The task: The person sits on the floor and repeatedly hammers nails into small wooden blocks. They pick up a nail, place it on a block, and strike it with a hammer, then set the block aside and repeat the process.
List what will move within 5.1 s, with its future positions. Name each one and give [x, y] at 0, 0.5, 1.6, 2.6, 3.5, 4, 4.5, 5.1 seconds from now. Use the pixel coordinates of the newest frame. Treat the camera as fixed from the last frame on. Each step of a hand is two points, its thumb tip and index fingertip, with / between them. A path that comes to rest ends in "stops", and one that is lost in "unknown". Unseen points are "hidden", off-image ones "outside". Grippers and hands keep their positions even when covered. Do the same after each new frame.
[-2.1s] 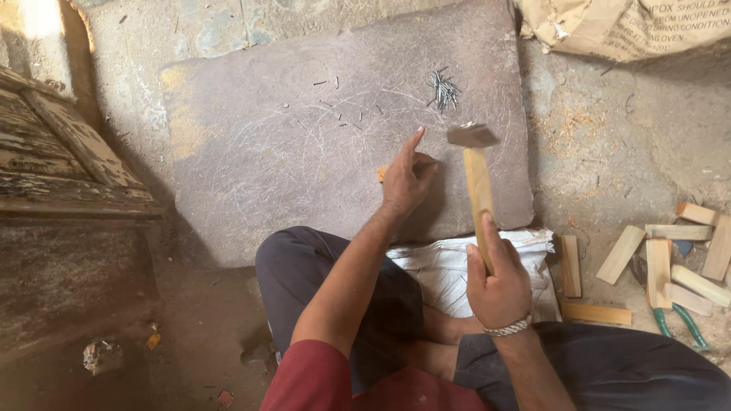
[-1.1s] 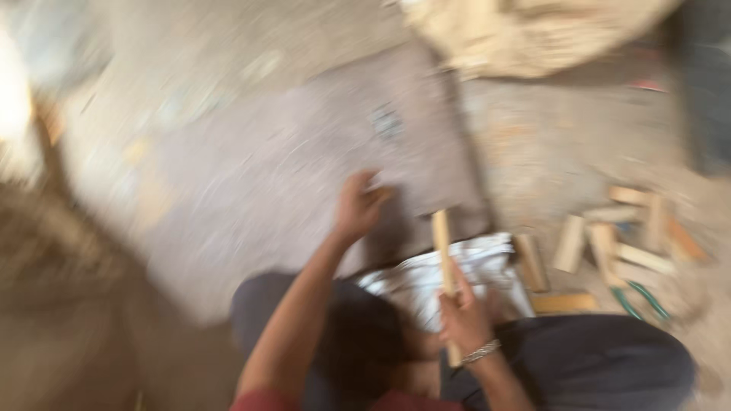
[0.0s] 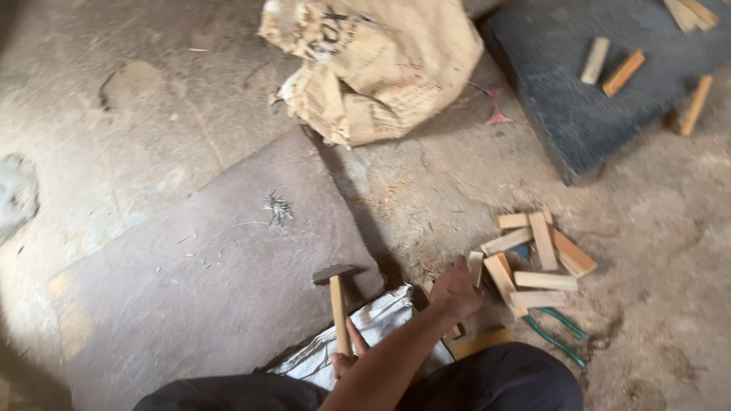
wooden-handled hammer: [340, 323] [357, 329] [363, 307] [351, 286] [350, 310] [351, 311] [316, 285] [321, 285]
pale wooden block: [474, 272] [334, 248] [297, 262] [291, 265] [283, 271] stops
left hand: [481, 290]/[461, 262] [325, 257]/[337, 246] [301, 270]/[295, 263] [280, 266]/[282, 265] [294, 258]/[298, 249] [296, 257]/[300, 250] [299, 261]/[284, 241] [294, 264]/[266, 234]
right hand: [338, 323]/[342, 309] [350, 340]/[364, 311] [354, 333]/[371, 299] [349, 325]/[354, 288] [345, 342]/[357, 302] [345, 344]/[359, 303] [324, 331]/[325, 296] [315, 319]/[304, 304]

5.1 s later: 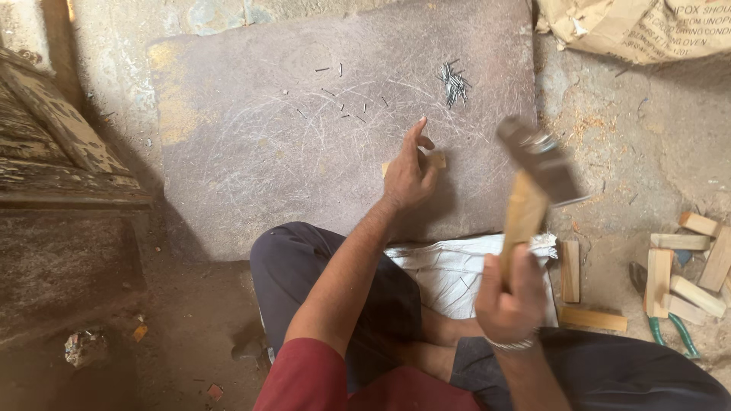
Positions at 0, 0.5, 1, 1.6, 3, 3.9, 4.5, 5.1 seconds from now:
wooden-handled hammer: [523, 219] [490, 244] [497, 244] [499, 230] [490, 237] [496, 217] [524, 215] [480, 250]
pale wooden block: [415, 164] [408, 158] [425, 167] [432, 163] [414, 152] [416, 159] [419, 158] [416, 148]
left hand: [430, 165]/[420, 118] [426, 150]/[425, 132] [421, 179]/[419, 160] [433, 72]/[416, 75] [435, 151]/[439, 143] [442, 159]/[444, 140] [439, 161]/[428, 120] [414, 160]/[415, 138]
right hand: [489, 249]/[499, 233] [477, 281]/[496, 246] [481, 277]/[503, 244] [481, 262]/[504, 234] [475, 270]/[499, 234] [483, 263]/[504, 229] [493, 252]/[524, 231] [467, 276]/[486, 246]

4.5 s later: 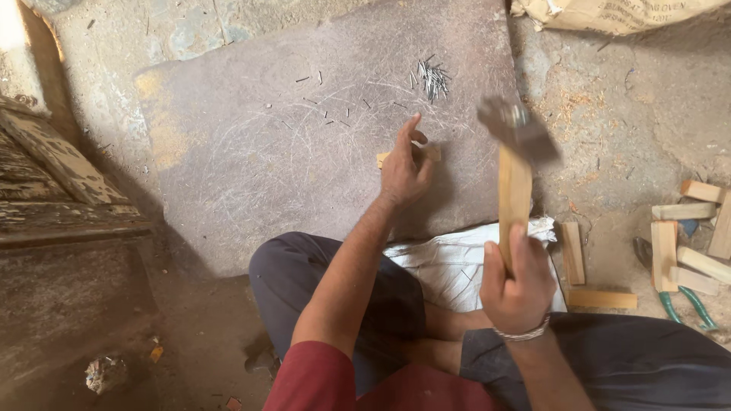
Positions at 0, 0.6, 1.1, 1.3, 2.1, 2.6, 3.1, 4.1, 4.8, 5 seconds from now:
wooden-handled hammer: [514, 203] [480, 242] [464, 265] [468, 259] [473, 246] [495, 237] [489, 235] [477, 238] [483, 233] [475, 228]
pale wooden block: [409, 156] [405, 146] [724, 75] hidden hidden hidden hidden hidden hidden hidden
tan wooden block with brown grain: [572, 253] [572, 253] [572, 253] [572, 253] [536, 193] [409, 163] [403, 168] [399, 167] stops
left hand: [431, 156]/[415, 117] [406, 158]/[404, 136] [660, 101]/[652, 92] [636, 202]/[642, 183] [515, 190]/[529, 199] [402, 150]/[400, 148] [406, 96]/[397, 96] [413, 164]/[421, 156] [425, 152]/[426, 146] [425, 154]/[427, 143]
right hand: [488, 244]/[514, 220] [468, 269]/[486, 237] [460, 268]/[462, 243] [462, 269]/[460, 259] [467, 261]/[479, 235] [482, 260]/[504, 232] [477, 262]/[500, 232] [466, 270]/[485, 231] [471, 267]/[492, 230] [468, 263]/[485, 224]

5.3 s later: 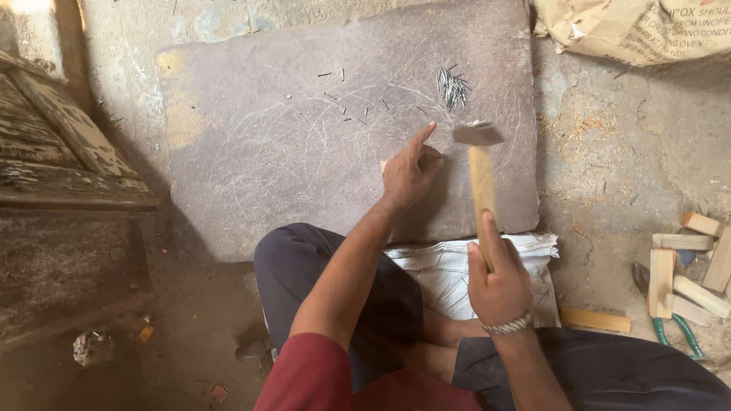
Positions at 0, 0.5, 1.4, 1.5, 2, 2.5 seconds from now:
wooden-handled hammer: [484, 200] [512, 214] [497, 249] stops
tan wooden block with brown grain: [411, 163] [416, 166] [420, 176] [421, 173] [423, 167] [423, 167]
left hand: [437, 164]/[430, 125] [431, 169]/[425, 124] [418, 179]/[411, 156] [423, 184]/[427, 159] [412, 115]/[408, 111] [411, 119]/[409, 110]
right hand: [470, 247]/[485, 213] [480, 248]/[501, 220] [481, 278]/[504, 243] stops

